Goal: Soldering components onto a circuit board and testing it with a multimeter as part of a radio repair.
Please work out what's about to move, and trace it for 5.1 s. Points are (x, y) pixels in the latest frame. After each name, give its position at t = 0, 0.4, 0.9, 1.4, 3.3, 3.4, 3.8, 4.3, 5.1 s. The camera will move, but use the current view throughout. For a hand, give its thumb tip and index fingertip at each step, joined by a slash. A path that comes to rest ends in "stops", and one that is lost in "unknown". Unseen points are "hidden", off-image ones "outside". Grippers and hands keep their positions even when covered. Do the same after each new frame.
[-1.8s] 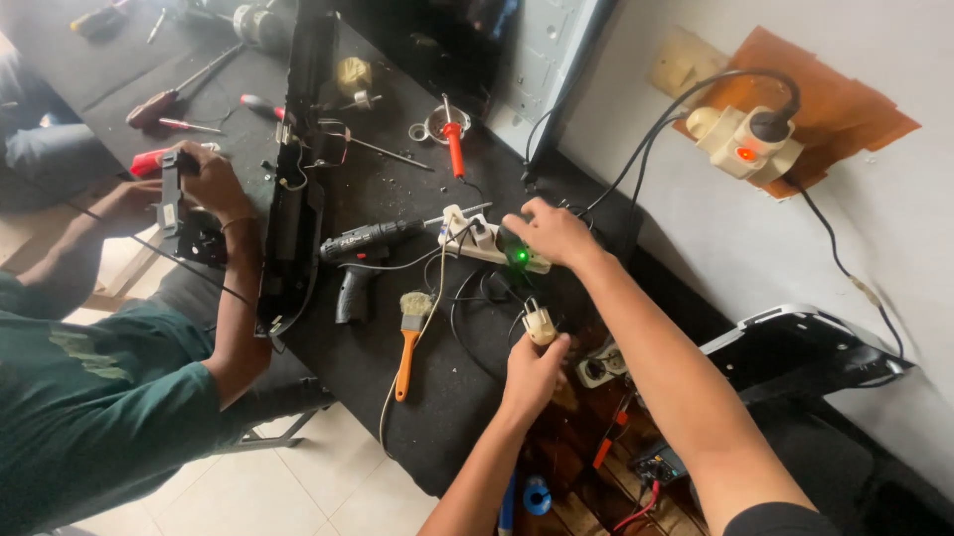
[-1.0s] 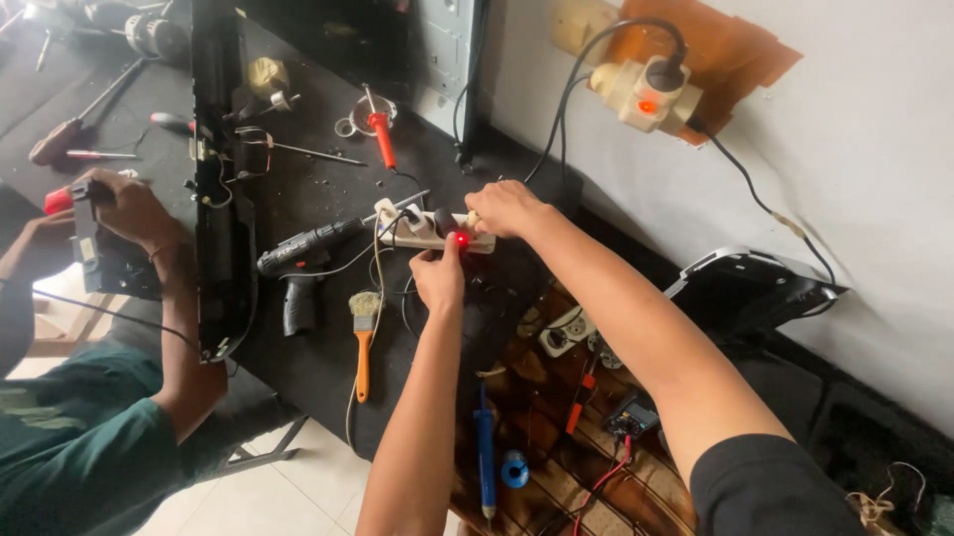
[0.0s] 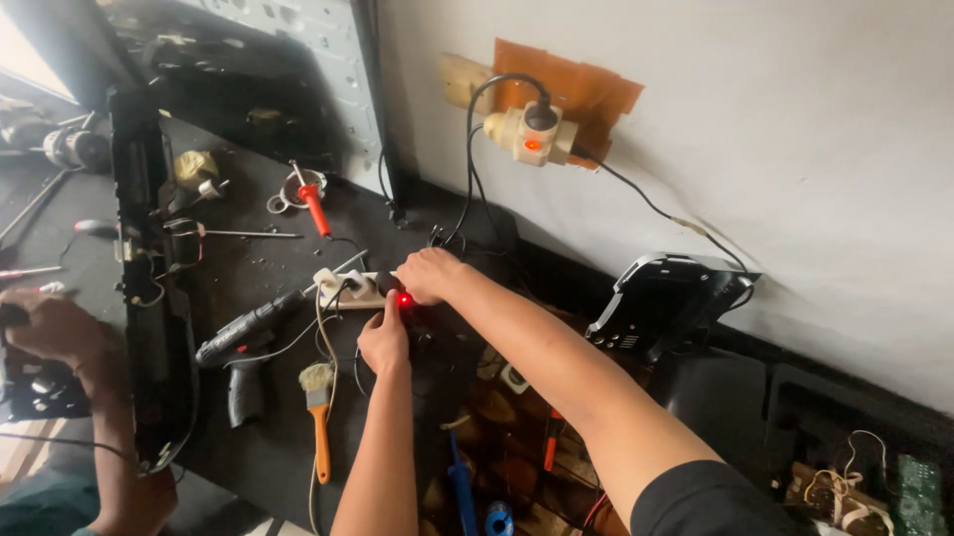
left hand: (400, 290)/(386, 315) (401, 289)/(386, 311) (432, 459)/(437, 458) outside unknown
right hand: (409, 287)/(411, 283) (414, 281)/(410, 278) outside outside outside outside outside outside outside

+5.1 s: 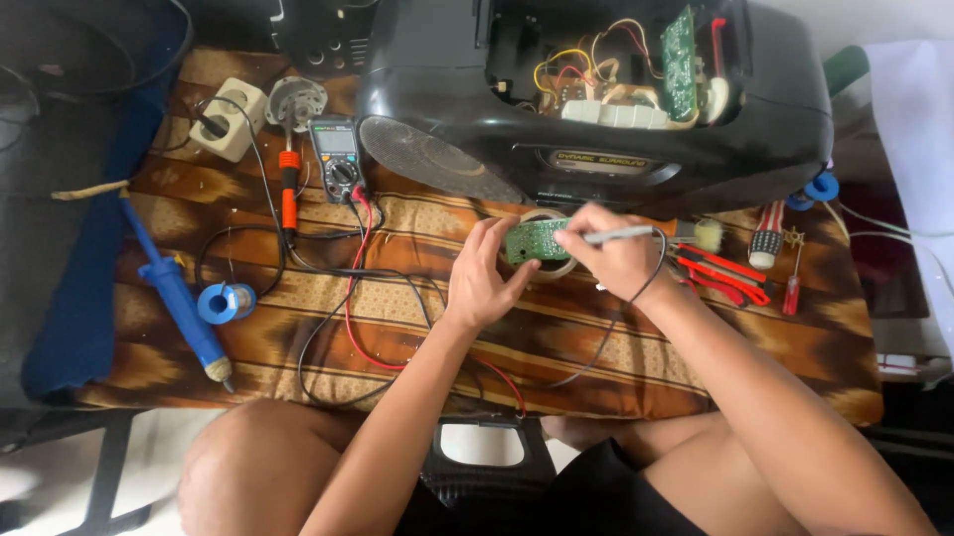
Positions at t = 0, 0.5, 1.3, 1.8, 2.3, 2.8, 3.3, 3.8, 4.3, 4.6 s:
grey multimeter probe with black lead: (614, 234) (602, 251) (608, 259) (625, 239) (583, 259) (646, 237) (638, 241) (633, 243) (632, 245) (626, 249)
right hand: (563, 238)/(569, 237) (560, 257)/(562, 264) (560, 256)/(576, 265) (582, 227)/(580, 225) (541, 263)/(541, 260) (597, 240)/(601, 245) (592, 248)/(592, 256) (586, 251)/(586, 259) stops

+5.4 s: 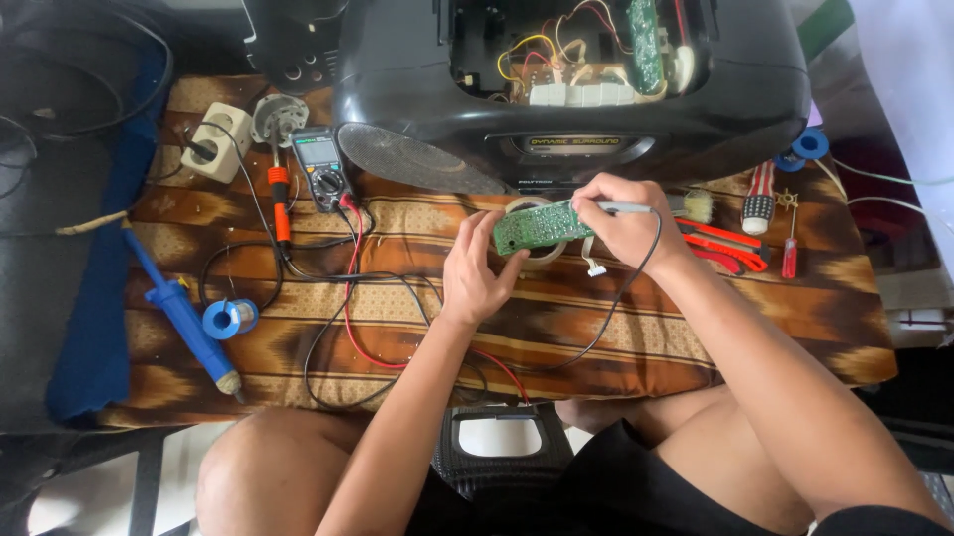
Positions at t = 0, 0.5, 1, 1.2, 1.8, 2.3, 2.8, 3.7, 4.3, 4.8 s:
grey multimeter probe with black lead: (623, 207) (631, 198) (624, 228) (622, 237) (622, 244) (619, 246) (622, 250) (623, 243) (619, 249) (618, 254)
right hand: (578, 204)/(575, 206) (585, 199)/(582, 203) (581, 213)/(573, 210) (579, 218)/(574, 214) (583, 223)/(579, 217) (584, 224)/(578, 223) (584, 227)/(579, 223) (580, 218)/(577, 220) (573, 225)/(571, 224) (573, 230)/(572, 232)

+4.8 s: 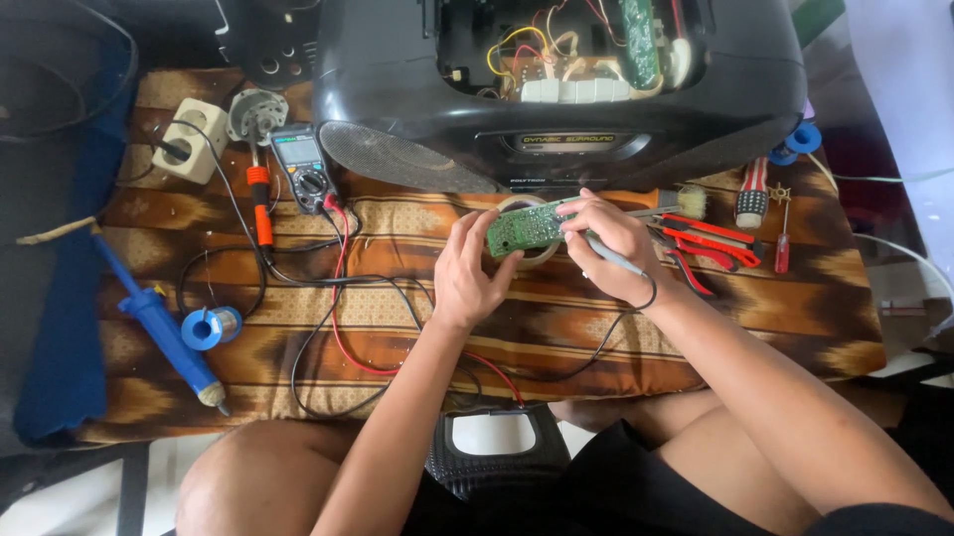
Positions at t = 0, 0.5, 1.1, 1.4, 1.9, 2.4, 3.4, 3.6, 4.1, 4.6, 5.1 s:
grey multimeter probe with black lead: (613, 256) (561, 271) (576, 263) (567, 264) (562, 269) (567, 265) (571, 265) (566, 271) (573, 265) (585, 258) (582, 258)
loose green circuit board: (534, 226) (534, 216) (529, 222) (519, 222) (516, 222) (514, 225) (515, 226) (517, 223) (511, 226) (518, 229) (520, 227)
right hand: (566, 231)/(565, 233) (521, 249)/(519, 251) (527, 243)/(528, 252) (522, 240)/(517, 243) (512, 253)/(510, 252) (516, 256)/(516, 252) (521, 253)/(521, 253) (515, 260)/(517, 262) (519, 250)/(518, 253) (530, 247)/(539, 255) (528, 248)/(537, 254)

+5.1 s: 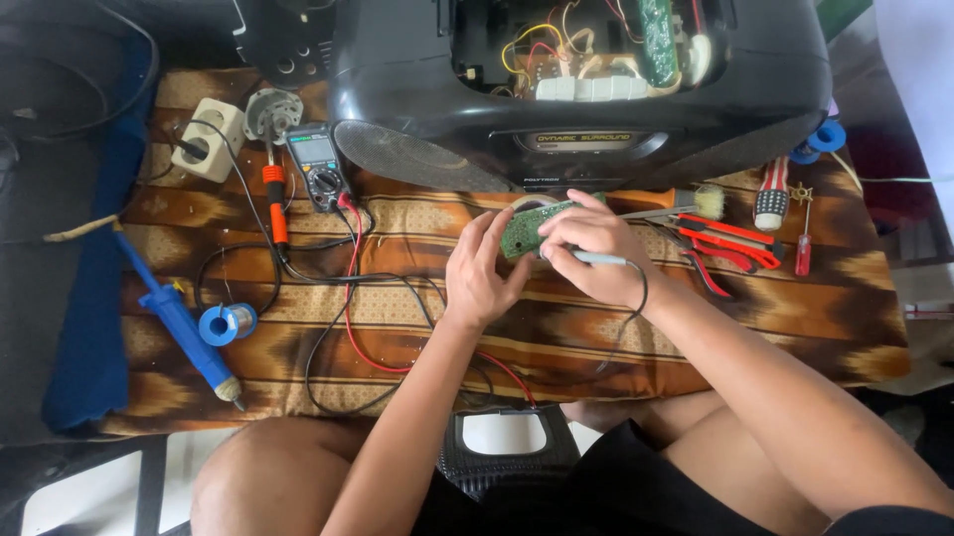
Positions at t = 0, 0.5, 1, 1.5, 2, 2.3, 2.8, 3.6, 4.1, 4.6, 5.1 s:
grey multimeter probe with black lead: (598, 258) (626, 231) (616, 235) (612, 235) (617, 236) (617, 235) (620, 230) (630, 224) (626, 229) (623, 229) (625, 256)
right hand: (543, 247)/(552, 253) (575, 214)/(583, 230) (566, 219)/(585, 249) (561, 217)/(576, 240) (567, 221)/(577, 240) (568, 219)/(576, 239) (571, 218)/(581, 241) (580, 210)/(586, 234) (579, 214)/(590, 239) (579, 211)/(590, 234) (573, 228)/(576, 244)

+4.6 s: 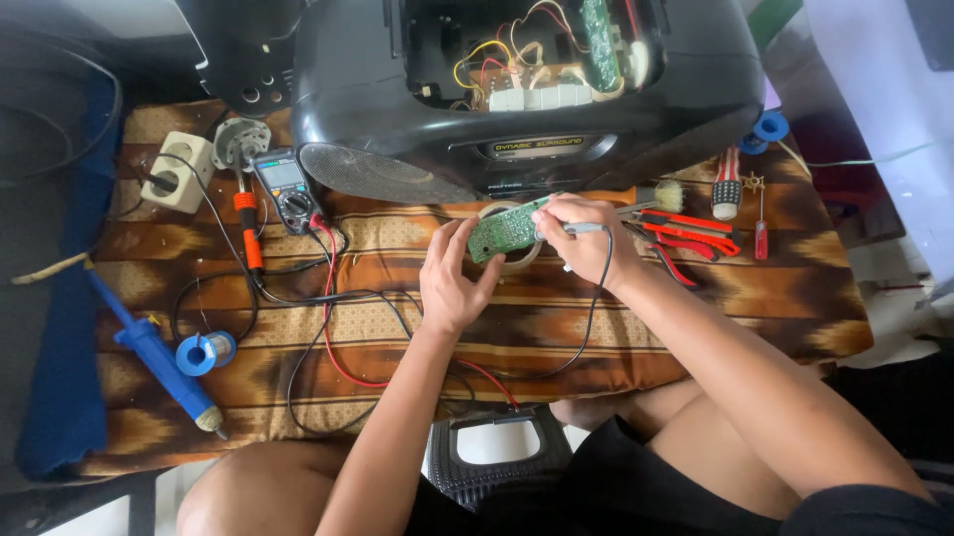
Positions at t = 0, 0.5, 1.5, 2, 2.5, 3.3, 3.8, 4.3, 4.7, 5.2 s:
grey multimeter probe with black lead: (581, 228) (584, 253) (576, 245) (571, 242) (661, 269) stops
loose green circuit board: (513, 229) (513, 228) (510, 229) (507, 227) (521, 228) (519, 228) (519, 232) (522, 232) (493, 240) (521, 228)
orange-handled brush: (635, 197) (635, 197) (635, 197) (635, 197) (635, 193) (617, 197) (577, 190) (587, 181) (535, 225) (641, 187)
right hand: (538, 214)/(551, 235) (532, 231)/(537, 246) (524, 221)/(535, 235) (519, 234)/(529, 242) (659, 206)/(633, 199) (639, 203)/(638, 190) (563, 195)/(571, 193) (572, 186)/(570, 182) (523, 234)/(518, 227) (651, 207)/(655, 180)

